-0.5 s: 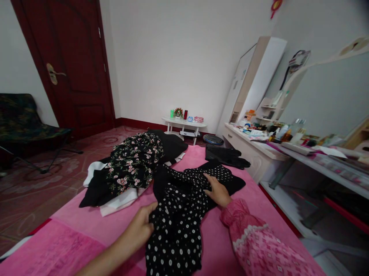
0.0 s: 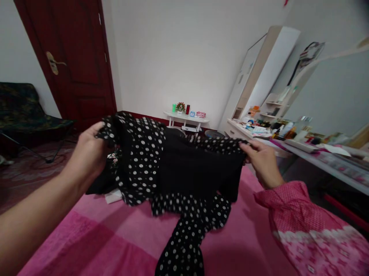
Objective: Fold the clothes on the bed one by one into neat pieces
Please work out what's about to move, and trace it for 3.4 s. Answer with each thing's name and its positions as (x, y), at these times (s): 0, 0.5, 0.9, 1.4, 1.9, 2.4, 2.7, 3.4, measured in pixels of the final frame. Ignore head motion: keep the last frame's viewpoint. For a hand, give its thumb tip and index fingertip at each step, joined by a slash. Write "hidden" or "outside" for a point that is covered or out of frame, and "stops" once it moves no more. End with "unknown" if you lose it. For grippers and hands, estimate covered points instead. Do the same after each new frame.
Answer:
black polka-dot blouse: (176, 169) (162, 214) (167, 218) (112, 194) (103, 204) (94, 202) stops
black leather skirt: (224, 152) (224, 152) (224, 152) (224, 152) (224, 152) (224, 152) (224, 152) (218, 156)
left hand: (124, 136)/(126, 131) (97, 214)/(126, 191) (117, 246)/(137, 222) (70, 185)/(75, 169) (70, 149)/(91, 141) (201, 181)/(200, 172) (201, 180)/(200, 171) (192, 165)/(191, 160)
right hand: (239, 150)/(240, 154) (223, 212)/(216, 183) (197, 217)/(194, 217) (133, 229)/(105, 211) (139, 256)/(111, 230) (216, 188)/(209, 185) (226, 164)/(225, 162) (211, 176)/(207, 178)

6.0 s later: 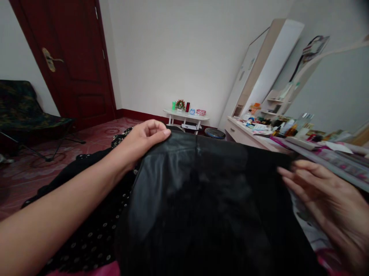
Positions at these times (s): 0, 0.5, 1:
black leather skirt: (193, 199) (193, 194) (188, 209)
black long-sleeve top: (277, 207) (235, 210) (247, 233)
left hand: (167, 140)/(165, 133) (171, 214)/(177, 198) (150, 232)/(152, 224)
right hand: (289, 171)/(287, 164) (233, 231)/(229, 225) (287, 228)/(285, 222)

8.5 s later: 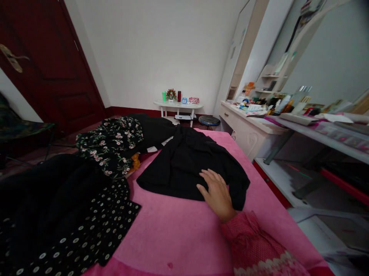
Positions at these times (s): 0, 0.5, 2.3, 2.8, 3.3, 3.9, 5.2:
black long-sleeve top: (193, 167) (193, 167) (187, 192) (187, 188) (194, 183) stops
right hand: (200, 185)/(199, 174) (194, 195)/(196, 174) (194, 157)/(191, 155) (196, 167)/(191, 160) unknown

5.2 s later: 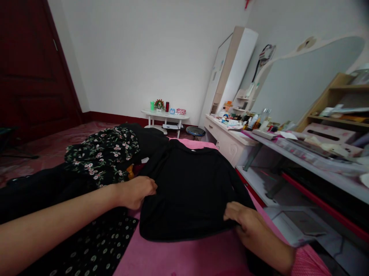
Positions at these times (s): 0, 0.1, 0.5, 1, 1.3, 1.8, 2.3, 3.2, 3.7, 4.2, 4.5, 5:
black long-sleeve top: (193, 192) (193, 201) (196, 206) (198, 204) (196, 202) (190, 193) (190, 193) (180, 180) (182, 183) (185, 186) (196, 200) (197, 206)
left hand: (146, 202)/(148, 205) (139, 215)/(142, 220) (171, 219)/(177, 221) (188, 185)/(187, 175) (189, 185)/(190, 176) (189, 185)/(190, 175) (190, 184)/(190, 175) (189, 183)/(189, 174) (189, 183)/(190, 174) (190, 182)/(188, 172) (190, 184)/(189, 174) (193, 194)/(190, 181)
right hand: (244, 234)/(225, 229) (250, 244)/(232, 241) (234, 230)/(224, 226) (221, 181)/(220, 181) (231, 182)/(230, 179) (189, 167)/(189, 161) (184, 153)/(186, 150) (183, 147)/(184, 145) unknown

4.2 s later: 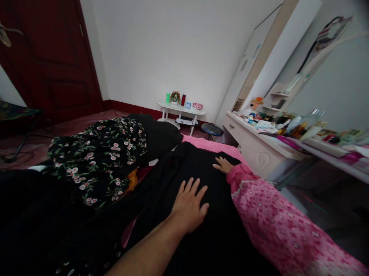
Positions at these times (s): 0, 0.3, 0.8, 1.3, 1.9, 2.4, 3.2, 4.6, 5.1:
black long-sleeve top: (202, 207) (215, 230) (215, 235) (214, 240) (198, 213) (198, 213) (198, 213) (204, 239) (197, 224)
left hand: (210, 204)/(207, 186) (210, 207)/(209, 189) (214, 224)/(210, 200) (214, 230)/(214, 209) (197, 202)/(196, 184) (191, 171)/(186, 165) (193, 164)/(196, 158) outside (118, 221)/(122, 211)
right hand: (215, 165)/(215, 159) (261, 192)/(257, 186) unknown

